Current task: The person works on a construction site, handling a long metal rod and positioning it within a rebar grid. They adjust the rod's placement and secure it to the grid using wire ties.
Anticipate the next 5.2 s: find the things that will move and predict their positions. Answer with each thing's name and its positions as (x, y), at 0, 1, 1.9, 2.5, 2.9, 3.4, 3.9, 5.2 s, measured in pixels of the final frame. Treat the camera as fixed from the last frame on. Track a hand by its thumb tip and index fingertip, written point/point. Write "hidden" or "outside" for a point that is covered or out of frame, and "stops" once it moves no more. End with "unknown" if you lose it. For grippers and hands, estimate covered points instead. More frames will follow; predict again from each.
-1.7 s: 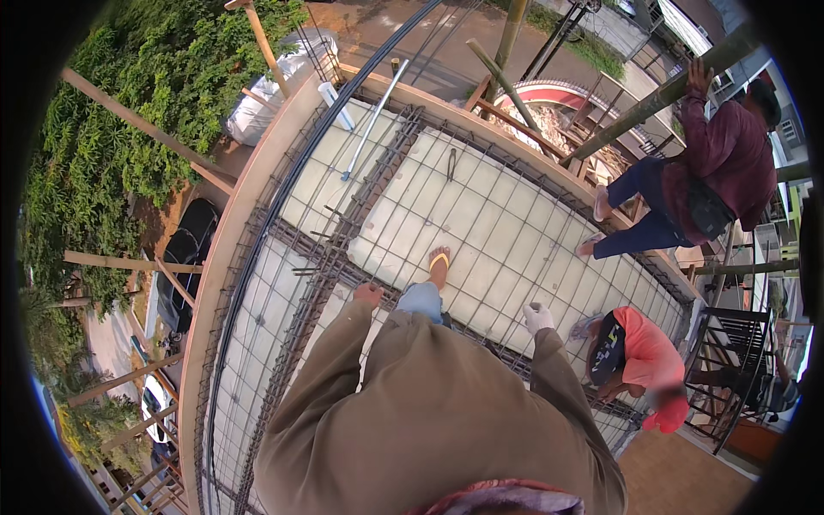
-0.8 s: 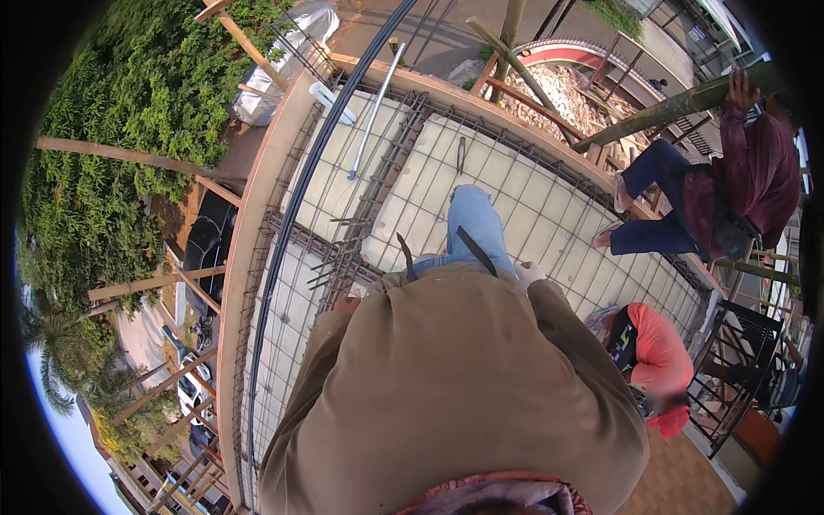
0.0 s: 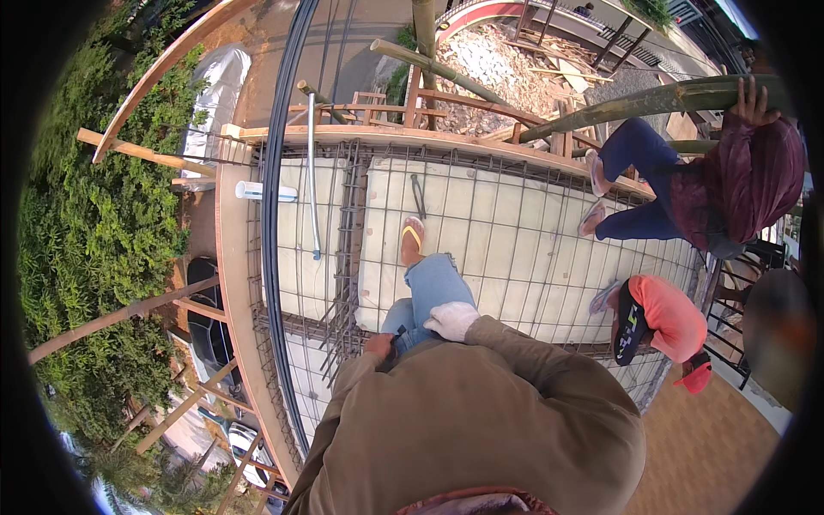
left hand: (392, 351)/(393, 343) (363, 308)/(363, 312) (369, 290)/(368, 292) (353, 201)/(350, 195) (348, 191)/(343, 185) (324, 174)/(320, 173) (298, 157)/(296, 156) (292, 214)/(292, 211)
right hand: (427, 328)/(433, 322) (415, 163)/(422, 147) (423, 151)/(425, 138) (416, 152)/(428, 134) (380, 139)/(389, 123) (383, 137)/(390, 124) (386, 137)/(394, 126) (397, 146)/(405, 140)

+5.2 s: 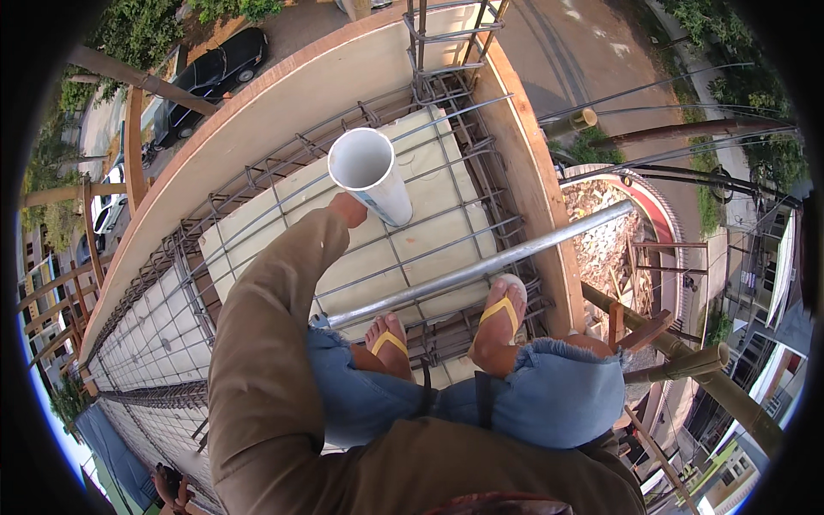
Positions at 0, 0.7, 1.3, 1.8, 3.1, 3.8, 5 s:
silver metal pipe: (479, 269) (479, 269) (479, 269) (479, 269) (482, 265) (568, 217) outside
long thin steel rebar rod: (322, 196) (300, 185) (290, 199) (286, 198) (312, 181) (302, 180) (302, 180)
left hand: (359, 206)/(365, 201) (348, 200)/(355, 195) (356, 209)/(361, 198) (353, 205)/(360, 192) (317, 187)/(313, 180) (404, 274)/(388, 254) (415, 261)/(399, 269)
right hand: (556, 366)/(564, 361) (564, 331)/(575, 332) (565, 331)/(574, 332) (565, 332)/(575, 332) (478, 244)/(459, 254) (534, 202)/(503, 227) (402, 226)/(391, 127)

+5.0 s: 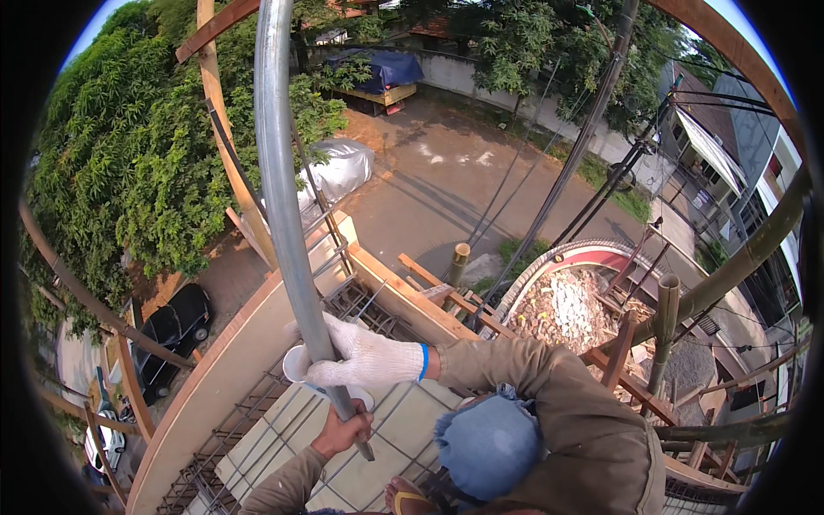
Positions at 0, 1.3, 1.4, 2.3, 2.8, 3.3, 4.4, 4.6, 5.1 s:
silver metal pipe: (291, 257) (284, 294) (284, 295) (284, 346) (282, 343) (388, 280) (536, 172) (539, 181) (545, 200)
long thin steel rebar rod: (264, 420) (283, 389) (283, 391) (293, 388) (287, 387) (256, 368) (273, 414) (276, 412) (290, 423)
left hand: (370, 416)/(363, 425) (280, 381)/(270, 370) (286, 382)/(278, 373) (301, 388)/(297, 371) (290, 380)/(294, 374) (253, 367)/(254, 385) (270, 419)/(269, 436) (273, 415)/(270, 434) (284, 424)/(279, 445)
right hand: (313, 373)/(295, 335) (361, 342)/(368, 311) (363, 344)/(370, 314) (370, 377)/(369, 349) (374, 376)/(370, 343) (468, 279)/(461, 262) (611, 161)/(606, 152) (617, 157)/(613, 150) (615, 159)/(606, 153)

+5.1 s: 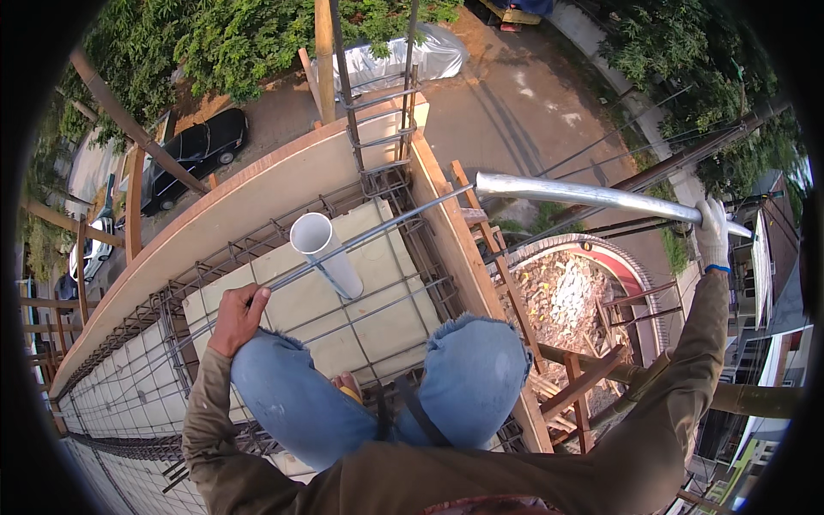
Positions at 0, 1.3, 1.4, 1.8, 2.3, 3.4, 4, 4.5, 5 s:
silver metal pipe: (621, 200) (596, 231) (596, 233) (607, 233) (599, 233) (599, 238) (605, 221) (607, 237) (584, 240)
long thin steel rebar rod: (273, 288) (334, 274) (338, 273) (351, 270) (367, 251) (368, 278) (369, 273) (371, 288) (388, 300)
left hand: (267, 288)/(253, 307) (347, 277)/(332, 254) (371, 277)/(356, 243) (449, 193)/(452, 208) (457, 188)/(451, 215) (473, 256)/(463, 259) (468, 252)/(458, 240) (483, 275)/(471, 266) (459, 308)/(450, 241)
right hand: (702, 216)/(699, 205) (678, 237)/(679, 230) (677, 241)/(678, 232) (677, 244)/(682, 235) (665, 251)/(671, 241) (664, 229)/(664, 221) (679, 209)/(682, 202) (669, 228)/(671, 219) (663, 212)/(664, 207)

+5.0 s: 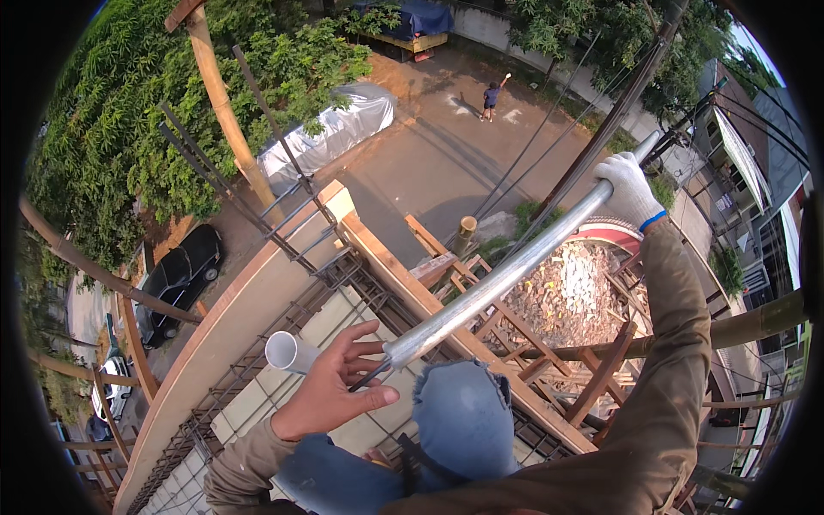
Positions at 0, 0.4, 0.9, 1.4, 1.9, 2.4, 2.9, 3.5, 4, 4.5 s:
silver metal pipe: (532, 255) (531, 249) (529, 243) (533, 231) (535, 222) (525, 229) (522, 210) (507, 203) (509, 211) (497, 221)
long thin steel rebar rod: (337, 398) (305, 409) (277, 428) (272, 438) (273, 443) (260, 438) (235, 430) (243, 430) (235, 414) (227, 415)
left hand: (395, 388)/(378, 329) (287, 417)/(268, 396) (255, 441)/(246, 456) (259, 445)/(255, 460) (259, 448)/(253, 464) (248, 448)/(242, 462) (217, 444)/(212, 456) (232, 440)/(226, 454) (219, 428)/(215, 446) (209, 434)/(205, 451)
right hand: (601, 188)/(599, 183) (600, 193)/(595, 185) (604, 190)/(597, 180) (606, 168)/(596, 155) (603, 155)/(602, 144) (612, 183)/(608, 175) (603, 174)/(598, 162) (587, 148)/(583, 137) (598, 170)/(601, 165) (585, 189)/(589, 178)

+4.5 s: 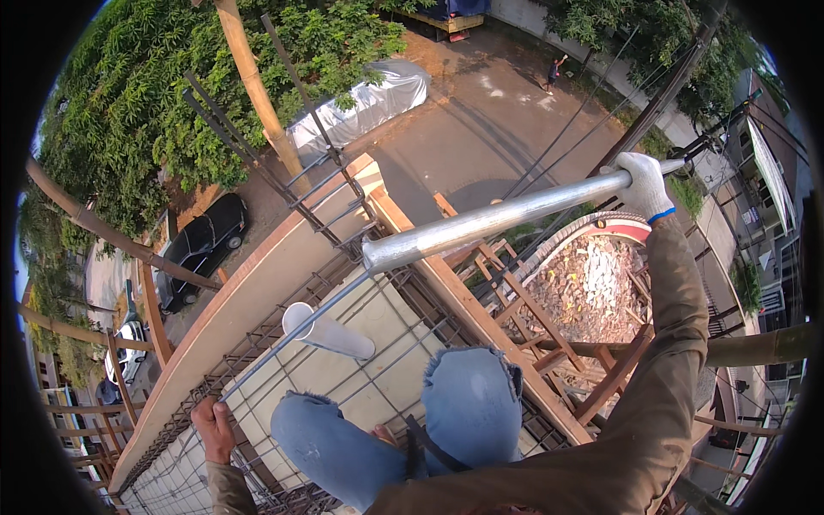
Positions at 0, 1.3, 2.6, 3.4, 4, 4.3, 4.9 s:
silver metal pipe: (528, 207) (495, 178) (388, 125) (199, 197) (367, 116) (484, 113) (615, 218)
long thin steel rebar rod: (238, 384) (168, 343) (122, 343) hidden (56, 306) (115, 273) (290, 306)
left hand: (218, 401)/(212, 418) (152, 373)/(155, 397) (125, 379)/(137, 403) (77, 400)/(99, 417) (62, 342)/(78, 361) (111, 298)/(123, 315) (290, 312)/(286, 321)
right hand: (618, 183)/(623, 172) (583, 196)/(603, 178) (493, 183)/(516, 173) (271, 263)/(304, 243) (425, 240)/(437, 230) (510, 239)/(515, 237) (573, 270)/(567, 278)

